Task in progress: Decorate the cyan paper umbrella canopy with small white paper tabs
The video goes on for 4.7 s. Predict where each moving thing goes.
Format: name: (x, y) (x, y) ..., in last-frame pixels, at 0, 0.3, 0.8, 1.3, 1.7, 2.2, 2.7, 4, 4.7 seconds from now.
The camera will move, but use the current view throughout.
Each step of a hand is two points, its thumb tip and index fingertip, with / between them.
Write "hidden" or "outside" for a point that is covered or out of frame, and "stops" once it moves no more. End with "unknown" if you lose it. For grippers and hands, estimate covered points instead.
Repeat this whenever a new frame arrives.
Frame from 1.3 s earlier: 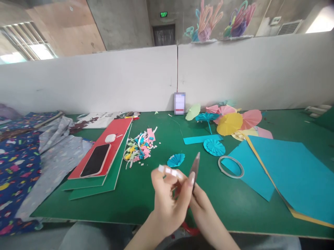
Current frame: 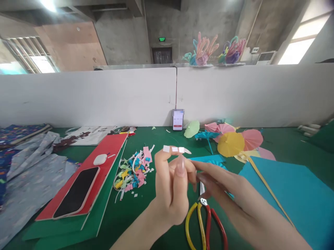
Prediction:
row of small white paper tabs: (175, 149) (174, 143) (181, 145) (191, 148) (173, 138) (164, 130) (160, 129) (169, 129) (166, 129)
left hand: (182, 164)/(187, 154) (179, 158)/(183, 149) (183, 158)/(187, 150) (192, 162)/(197, 155) (177, 150)/(180, 145) (177, 149)/(173, 128) (179, 151)/(169, 125) (187, 158)/(173, 126) (182, 155)/(169, 124)
right hand: (201, 179)/(184, 166) (197, 174)/(183, 159) (198, 178)/(183, 165) (195, 176)/(189, 178) (196, 177)/(188, 167) (199, 169)/(189, 153) (199, 163)/(190, 147) (198, 158)/(188, 156) (200, 169)/(192, 172)

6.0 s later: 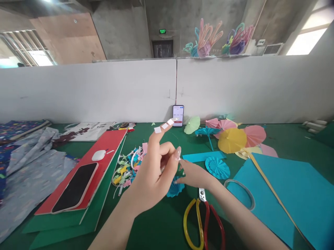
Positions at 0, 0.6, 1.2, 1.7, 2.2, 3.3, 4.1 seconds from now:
cyan pleated paper umbrella canopy: (176, 187) (175, 185) (184, 184) (187, 195) (187, 188) (191, 197) (193, 192)
row of small white paper tabs: (164, 126) (167, 125) (183, 135) (192, 141) (190, 142) (193, 146) (189, 141)
left hand: (177, 153)/(176, 123) (179, 153)/(174, 123) (184, 161)/(186, 133) (186, 168)/(194, 141) (184, 168)/(192, 143) (188, 171)/(196, 154) (194, 174)/(194, 141)

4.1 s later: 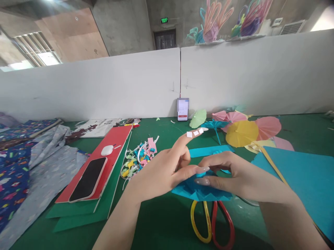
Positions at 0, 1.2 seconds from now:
scissors with red and yellow handles: (211, 210) (214, 202)
cyan pleated paper umbrella canopy: (201, 187) (188, 181)
left hand: (202, 168)/(201, 134) (208, 228)/(214, 201)
right hand: (198, 185)/(190, 187) (229, 185)/(228, 177)

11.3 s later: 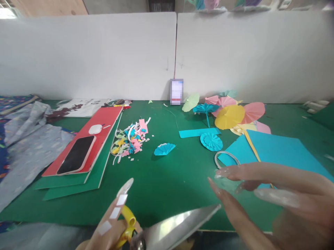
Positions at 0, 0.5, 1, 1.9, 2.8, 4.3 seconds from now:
scissors with red and yellow handles: hidden hidden hidden (151, 196) (135, 183) (164, 167)
row of small white paper tabs: hidden hidden hidden (146, 177) (118, 171) (143, 145)
right hand: (224, 189)/(230, 186) (199, 181)/(196, 185) (205, 161)/(200, 170) (203, 174)/(209, 179) (197, 208)/(195, 205) (162, 219)/(159, 226)

